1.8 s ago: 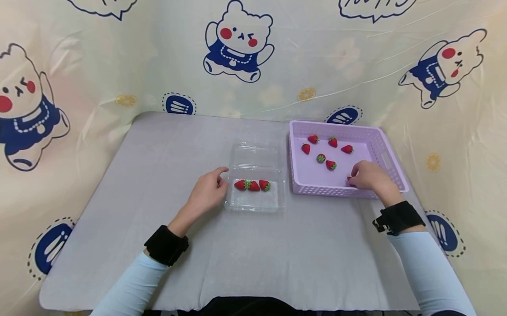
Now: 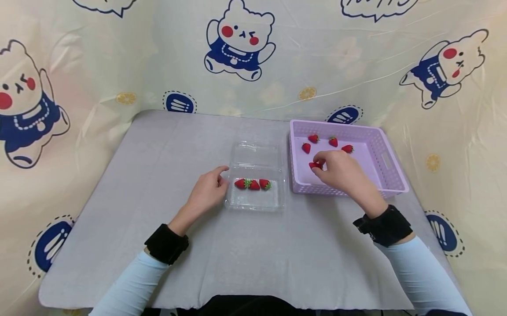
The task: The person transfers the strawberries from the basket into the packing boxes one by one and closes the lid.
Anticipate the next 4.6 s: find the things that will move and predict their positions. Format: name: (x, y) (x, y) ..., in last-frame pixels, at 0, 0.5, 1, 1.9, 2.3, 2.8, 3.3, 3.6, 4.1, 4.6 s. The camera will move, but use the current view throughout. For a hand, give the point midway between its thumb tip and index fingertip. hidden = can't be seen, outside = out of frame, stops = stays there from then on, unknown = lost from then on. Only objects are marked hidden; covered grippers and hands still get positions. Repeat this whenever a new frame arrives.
red strawberry: (315, 165) (300, 168) (283, 177) (270, 188) (269, 191) stops
right hand: (304, 168) (290, 171) (272, 179) (261, 191) (261, 195) (261, 194) (261, 196) (261, 194) (257, 188) (267, 174)

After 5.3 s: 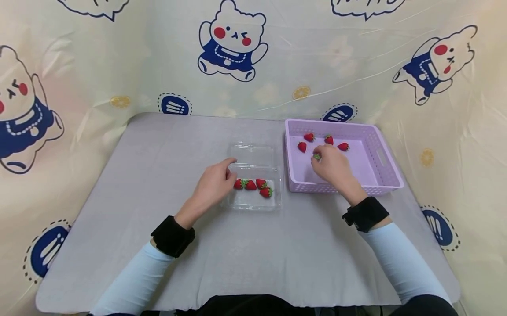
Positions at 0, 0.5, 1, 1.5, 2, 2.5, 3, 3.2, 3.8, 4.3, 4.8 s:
red strawberry: (326, 161) (326, 160) (327, 160) (326, 160) (323, 159) (320, 157) (316, 155) (312, 155) (305, 158) (299, 159) (291, 161)
left hand: (229, 168) (246, 165) (261, 168) (266, 169) (261, 171) (251, 170) (241, 169) (239, 169) (232, 169) (225, 169) (221, 171)
right hand: (305, 157) (318, 161) (320, 162) (320, 163) (316, 162) (312, 159) (307, 158) (303, 159) (295, 162) (289, 162) (280, 165)

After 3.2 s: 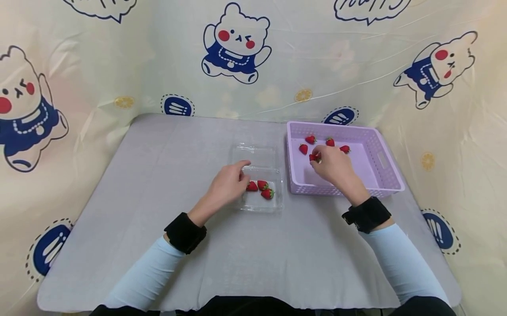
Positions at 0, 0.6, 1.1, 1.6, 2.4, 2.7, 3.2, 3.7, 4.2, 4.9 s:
red strawberry: (314, 157) (307, 160) (302, 160) (293, 162) (275, 175) (268, 181) (263, 186) (258, 191) stops
left hand: (241, 170) (234, 170) (228, 170) (223, 171) (220, 174) stops
right hand: (305, 161) (298, 163) (291, 164) (283, 166) (265, 179) (258, 184) (253, 190) (249, 196) stops

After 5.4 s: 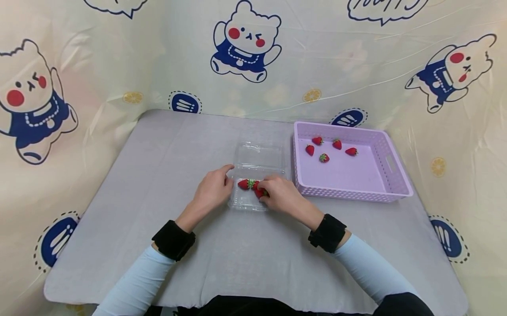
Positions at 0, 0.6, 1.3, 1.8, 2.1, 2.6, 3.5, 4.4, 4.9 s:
left hand: (225, 174) (224, 173) (231, 166) (238, 168) (241, 167) (247, 165) (252, 168) (248, 168) (247, 169)
right hand: (252, 197) (254, 187) (281, 163) (302, 160) (309, 159) (316, 160) stops

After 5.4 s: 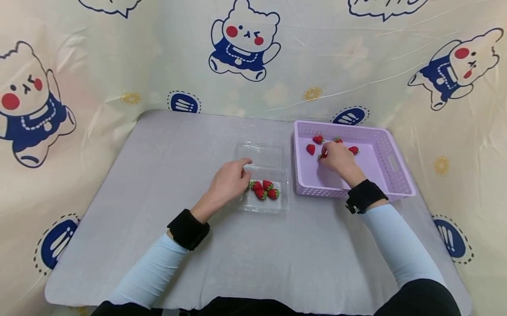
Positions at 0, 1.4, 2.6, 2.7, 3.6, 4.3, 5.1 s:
red strawberry: (323, 156) (319, 158) (313, 159) (312, 160) (304, 162) (288, 171) (270, 182)
left hand: (243, 168) (237, 169) (223, 177) stops
right hand: (314, 158) (310, 160) (303, 162) (302, 163) (294, 165) (276, 173) (258, 183)

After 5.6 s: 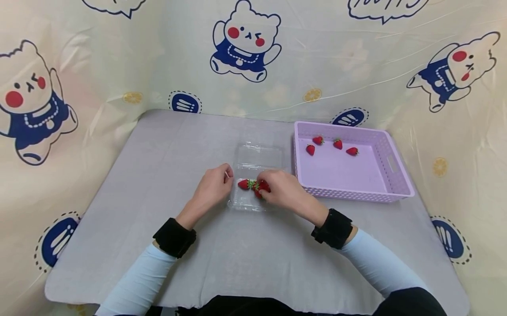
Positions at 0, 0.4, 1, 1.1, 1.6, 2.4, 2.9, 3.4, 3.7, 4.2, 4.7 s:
red strawberry: (262, 185) (256, 187) (250, 191) stops
right hand: (250, 189) (245, 190) (239, 193) (238, 193) (237, 194) (238, 193) (238, 194) (241, 190) (246, 183) (255, 175) (267, 166)

